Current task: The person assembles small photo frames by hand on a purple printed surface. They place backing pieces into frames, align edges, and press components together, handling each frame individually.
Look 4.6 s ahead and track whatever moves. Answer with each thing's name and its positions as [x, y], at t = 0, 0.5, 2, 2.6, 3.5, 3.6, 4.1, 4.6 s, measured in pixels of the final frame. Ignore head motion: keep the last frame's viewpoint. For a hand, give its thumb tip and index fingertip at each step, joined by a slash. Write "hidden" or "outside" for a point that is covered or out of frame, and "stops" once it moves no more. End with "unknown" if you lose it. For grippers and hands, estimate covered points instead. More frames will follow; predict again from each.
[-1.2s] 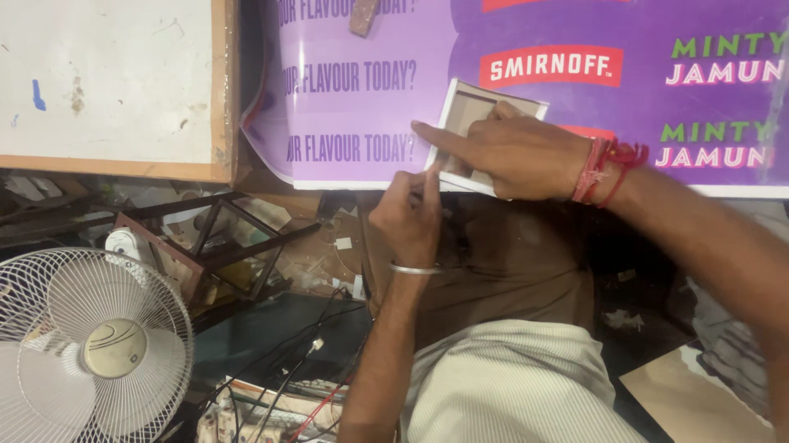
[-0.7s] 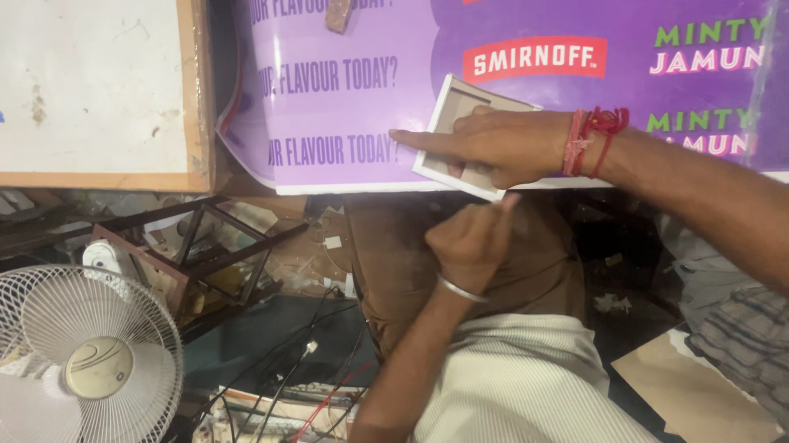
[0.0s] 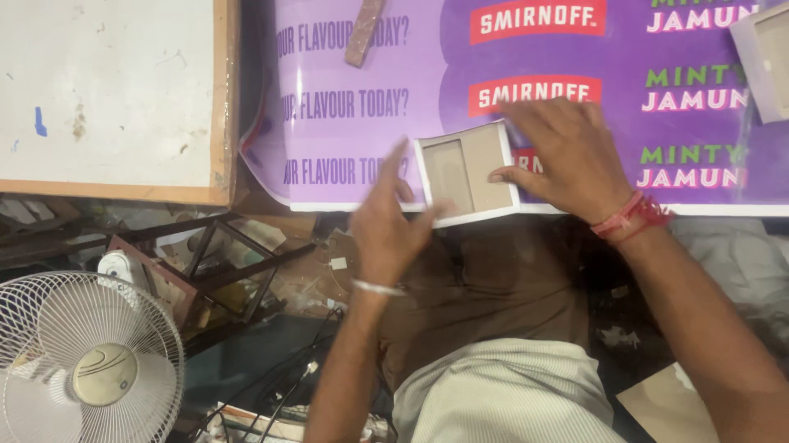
small white-edged photo frame with cardboard backing: [466, 174] [467, 188] [488, 198] outside stops
small white-edged photo frame with cardboard backing: [767, 62] [767, 62] [767, 62] [707, 71] [523, 174] [518, 176] [521, 163] [504, 157]
left hand: [449, 211]/[403, 145] [472, 213]/[421, 142] [463, 248]/[431, 158] [534, 77]/outside [542, 214]/[490, 141] [545, 211]/[494, 139] [494, 200]/[475, 163] [459, 163]/[437, 125]
right hand: [490, 177]/[499, 104] [491, 180]/[480, 134] [478, 176]/[489, 124] [615, 125]/[646, 91] [523, 213]/[513, 127] [528, 216]/[510, 126] [499, 210]/[534, 111] [538, 224]/[531, 137]

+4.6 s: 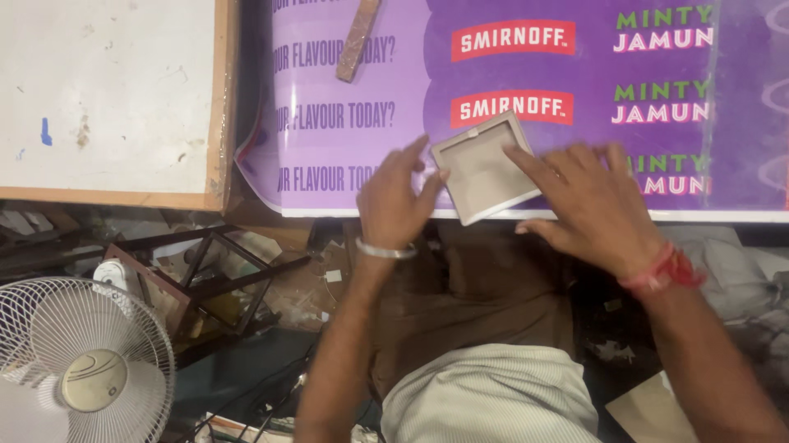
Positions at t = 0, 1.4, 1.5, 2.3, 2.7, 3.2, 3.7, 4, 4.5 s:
small white-edged photo frame with cardboard backing: [487, 167] [475, 110] [487, 99] [506, 128] [496, 149] [488, 147] [492, 163] [495, 167] [500, 169]
left hand: [445, 173]/[424, 137] [442, 190]/[400, 144] [422, 172]/[391, 118] [501, 135]/[501, 30] [496, 166]/[441, 97] [438, 118]/[414, 82] [433, 134]/[433, 126] [438, 134]/[431, 138] [448, 150]/[432, 159]
right hand: [521, 231]/[512, 148] [489, 248]/[494, 140] [488, 225]/[504, 122] [516, 186]/[540, 65] [502, 204]/[510, 102] [494, 199]/[502, 107] [479, 140]/[481, 125] [468, 135]/[469, 131] [470, 142]/[471, 139]

